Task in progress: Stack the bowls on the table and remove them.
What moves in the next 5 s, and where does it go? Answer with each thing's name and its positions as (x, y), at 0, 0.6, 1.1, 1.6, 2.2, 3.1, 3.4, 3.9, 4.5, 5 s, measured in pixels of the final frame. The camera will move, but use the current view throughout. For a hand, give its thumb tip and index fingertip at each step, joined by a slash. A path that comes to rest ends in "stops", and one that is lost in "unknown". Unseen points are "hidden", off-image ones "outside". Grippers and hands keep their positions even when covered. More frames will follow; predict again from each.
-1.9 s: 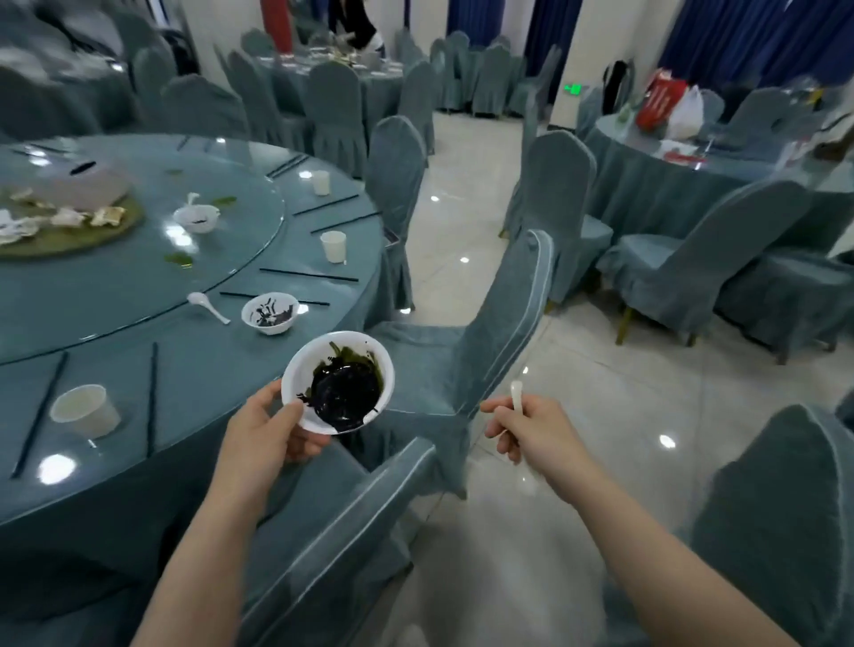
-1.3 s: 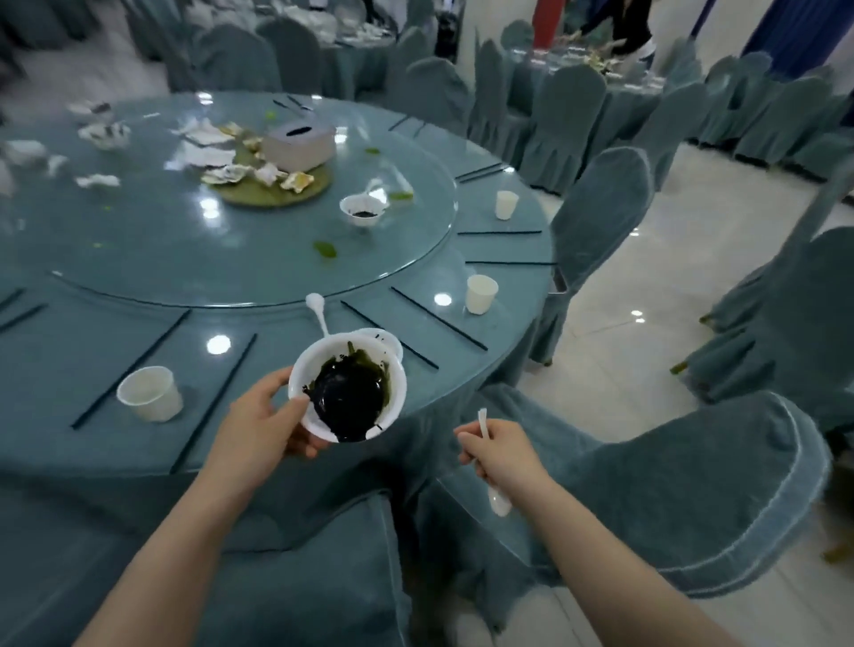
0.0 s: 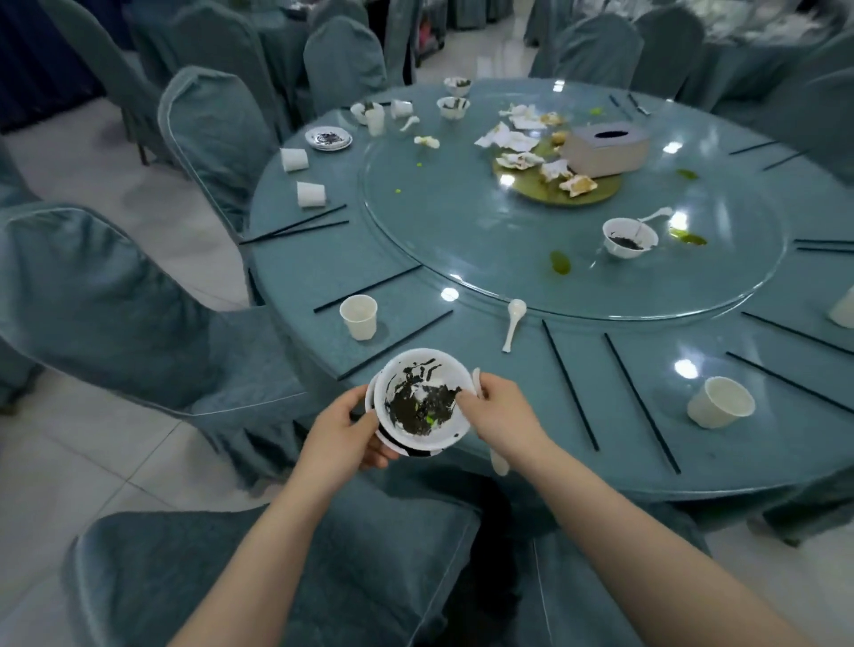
white bowl with dark sauce splatters: (424, 399) (382, 398) (375, 376) (398, 364) (389, 371) (391, 373) (420, 328) (466, 293) (478, 293) (480, 319)
white bowl with black and green sauce: (628, 237) (628, 237) (628, 237) (628, 237) (628, 237) (628, 237) (628, 237) (628, 237) (590, 232) (524, 282)
white ceramic spoon: (490, 427) (446, 411) (512, 333) (501, 324) (508, 337) (544, 357) (578, 323) (616, 282) (609, 273) (587, 294)
white ceramic spoon: (514, 323) (514, 323) (514, 323) (524, 311) (509, 334) (545, 357) hidden hidden hidden hidden
left hand: (380, 409)/(389, 387) (345, 411)/(348, 376) (354, 381)/(350, 353) (383, 364)/(382, 340) (365, 381)/(368, 352) (359, 388)/(365, 359) (400, 332)/(404, 306) (456, 285)/(455, 267) (470, 284)/(467, 266) (483, 303)/(481, 282)
right hand: (462, 394)/(461, 402) (429, 365)/(417, 386) (500, 341)/(483, 336) (504, 335)/(501, 332) (494, 324)/(490, 330) (544, 363)/(538, 335) (578, 315)/(574, 298) (620, 245)/(621, 260) (605, 254)/(602, 250) (555, 269)/(554, 279)

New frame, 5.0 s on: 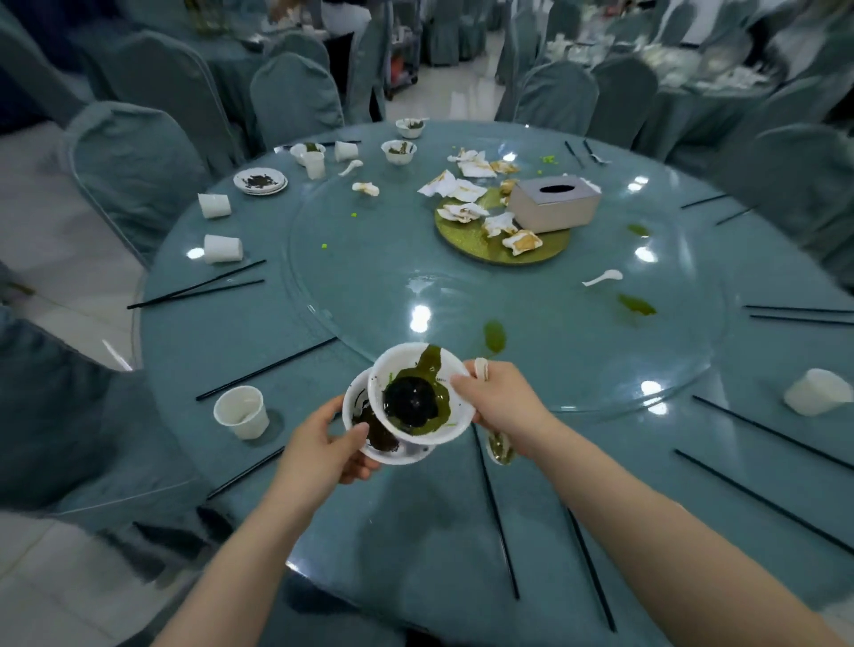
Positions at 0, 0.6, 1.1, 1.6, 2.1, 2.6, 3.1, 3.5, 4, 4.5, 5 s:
white bowl with black and green sauce: (420, 394) (398, 476) (413, 362) (445, 257) (464, 265) (458, 275) (437, 285) (436, 289) (410, 287) (270, 357) outside
white ceramic spoon: (492, 416) (487, 528) (497, 381) (583, 297) (590, 287) (526, 307) (522, 312) (530, 313) (516, 311) (428, 347) (259, 479)
white ceramic spoon: (604, 277) (604, 277) (604, 277) (604, 277) (608, 276) (528, 306) (520, 312) hidden hidden hidden hidden
left hand: (364, 425)/(365, 395) (343, 481)/(358, 453) (380, 375)/(383, 343) (422, 266)/(425, 252) (442, 270)/(446, 256) (437, 280)/(440, 268) (415, 292)/(417, 280) (414, 296)/(416, 282) (386, 297)/(389, 283) (236, 379)/(243, 355) outside
right hand: (456, 381)/(453, 396) (431, 454)/(430, 474) (467, 328)/(461, 361) (586, 299)/(582, 306) (603, 290)/(595, 283) (525, 302)/(531, 303) (529, 313)/(520, 308) (542, 314)/(536, 314) (528, 312)/(520, 315) (435, 361)/(428, 362) (270, 494)/(262, 499)

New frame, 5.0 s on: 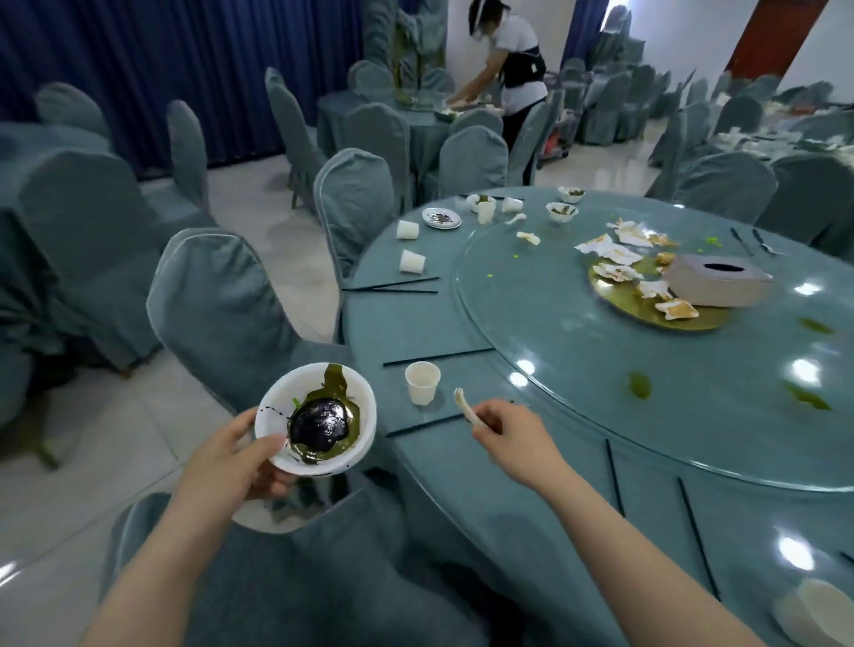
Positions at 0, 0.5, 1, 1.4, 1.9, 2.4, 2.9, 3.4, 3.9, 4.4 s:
white bowl with black and green sauce: (316, 419) (245, 424) outside outside outside (11, 230) (164, 164) (240, 134) (283, 115) (367, 112)
white ceramic spoon: (471, 414) (428, 427) (146, 499) outside (33, 324) (116, 228) (230, 184) (281, 147) (309, 125) (385, 126)
left hand: (279, 438)/(286, 411) (204, 452)/(209, 422) outside outside outside outside (144, 163)/(154, 160) (225, 132)/(234, 130) (274, 115)/(280, 113) (361, 112)/(365, 109)
right hand: (475, 427)/(471, 428) (426, 434)/(420, 435) (143, 507)/(123, 505) outside (22, 331)/(20, 322) (116, 228)/(106, 223) (232, 184)/(228, 177) (282, 150)/(276, 143) (313, 123)/(307, 121) (391, 123)/(385, 122)

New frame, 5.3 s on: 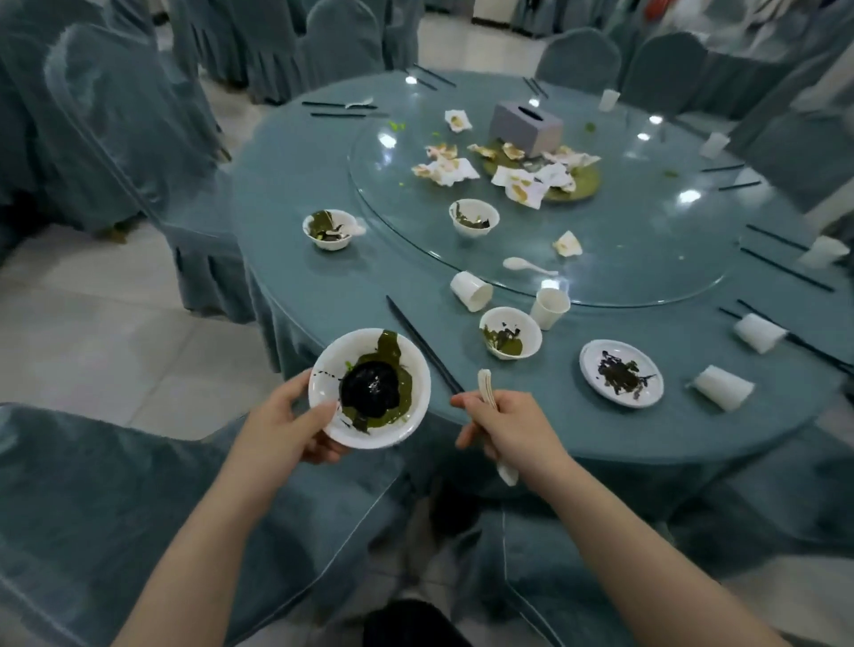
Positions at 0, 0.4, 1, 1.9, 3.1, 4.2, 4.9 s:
white bowl with black and green sauce: (370, 388) (434, 349) (516, 329) (513, 339) stops
white ceramic spoon: (495, 427) (503, 367) (565, 339) (539, 298) (477, 245) (464, 241) (478, 234)
white ceramic spoon: (528, 267) (528, 267) (528, 267) (528, 267) (520, 264) (465, 243) hidden
left hand: (331, 404)/(337, 369) (407, 348)/(416, 324) (506, 319)/(499, 303) (472, 273)/(477, 261) (457, 250)/(469, 248) (449, 254)/(470, 233) (328, 241)/(335, 238)
right hand: (464, 393)/(450, 402) (481, 334)/(471, 343) (545, 320)/(548, 322) (525, 277)/(517, 295) (524, 253)/(524, 254) (460, 237)/(451, 232) (473, 230)/(465, 230)

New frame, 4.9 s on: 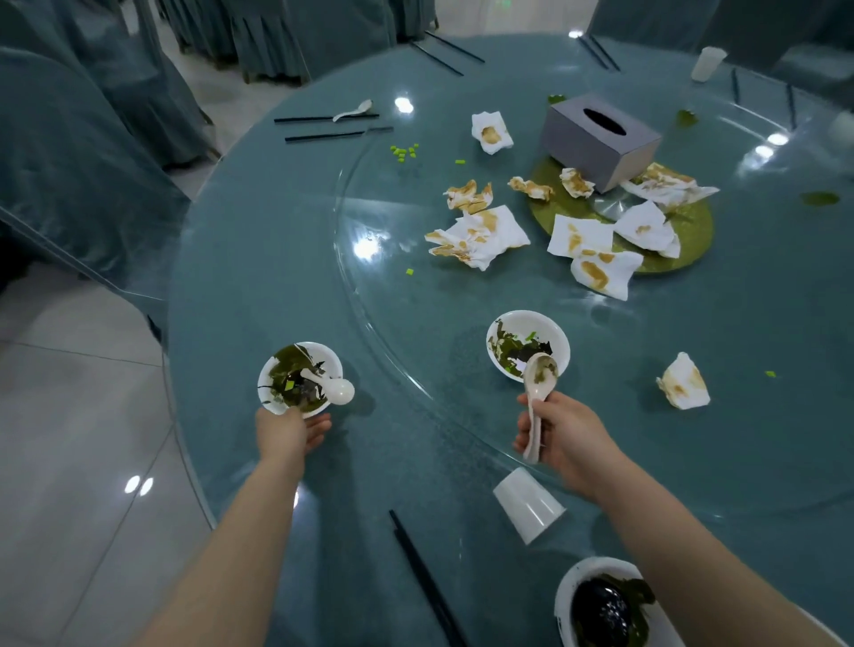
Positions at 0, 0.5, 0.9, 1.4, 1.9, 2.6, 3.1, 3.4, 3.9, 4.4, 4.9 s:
white bowl with green sauce and scraps: (300, 379) (419, 435) (501, 497) (620, 620) (629, 642) (616, 624) stops
white ceramic spoon: (538, 404) (500, 446) (560, 527) outside (808, 626) (662, 629) (625, 646) outside outside stops
white ceramic spoon: (330, 387) (444, 471) (543, 567) outside outside outside outside outside stops
pair of black chopsticks: (428, 582) (428, 582) (428, 582) (428, 582) (428, 582) (428, 582) (428, 582) (428, 582) (428, 582) (450, 607) (401, 590)
left hand: (294, 415)/(308, 400) (381, 464)/(400, 443) (461, 518)/(480, 492) (580, 624)/(603, 586) (617, 623)/(616, 573) outside outside (542, 628)/(562, 619) (375, 613)/(392, 599) outside/(318, 633) (373, 628)/(407, 578)
right hand: (531, 405)/(515, 404) (480, 498)/(480, 449) (561, 568)/(540, 571) outside (754, 639)/outside outside outside outside (465, 644)/(464, 604) outside/(462, 633) (413, 644)/(407, 622)

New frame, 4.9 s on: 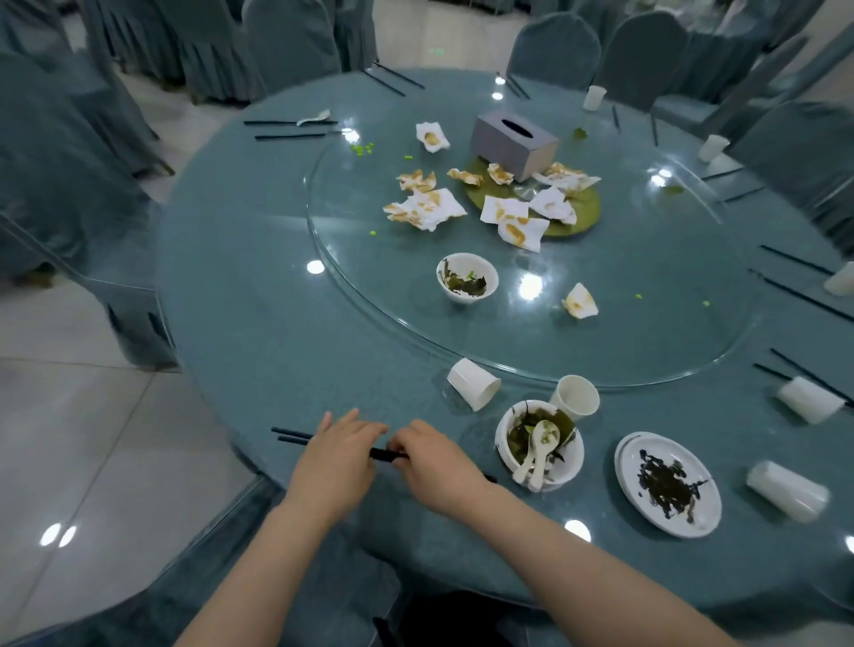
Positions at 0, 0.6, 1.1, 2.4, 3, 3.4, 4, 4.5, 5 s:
white bowl with green sauce and scraps: (539, 443) (539, 443) (539, 443) (539, 443) (538, 442) (529, 436) (436, 408) stops
white bowl with chopped greens: (467, 277) (467, 277) (469, 274) (422, 407) (425, 408) (431, 415) hidden hidden hidden
white ceramic spoon: (540, 454) (540, 454) (540, 454) (540, 454) (540, 454) (535, 451) (455, 424) stops
pair of black chopsticks: (380, 454) (373, 387) (370, 333) (329, 410) (382, 411) (387, 408) (332, 406) (353, 385) (421, 340)
white paper cup: (474, 383) (474, 383) (474, 383) (474, 383) (474, 383) (474, 383) (474, 383) (479, 384) (572, 366)
left hand: (365, 448)/(387, 419) (386, 386)/(371, 391) (381, 325)/(370, 339) (333, 411)/(328, 427) (394, 416)/(380, 409) (397, 413)/(387, 403) (330, 424)/(346, 410) (354, 391)/(369, 396) (420, 348)/(436, 351)
right hand: (395, 454)/(389, 446) (434, 368)/(445, 374) (483, 287)/(491, 289) (453, 378)/(462, 397) (566, 440)/(565, 428) (553, 444)/(547, 434) (462, 407)/(460, 399) (482, 388)/(497, 409) (584, 369)/(585, 370)

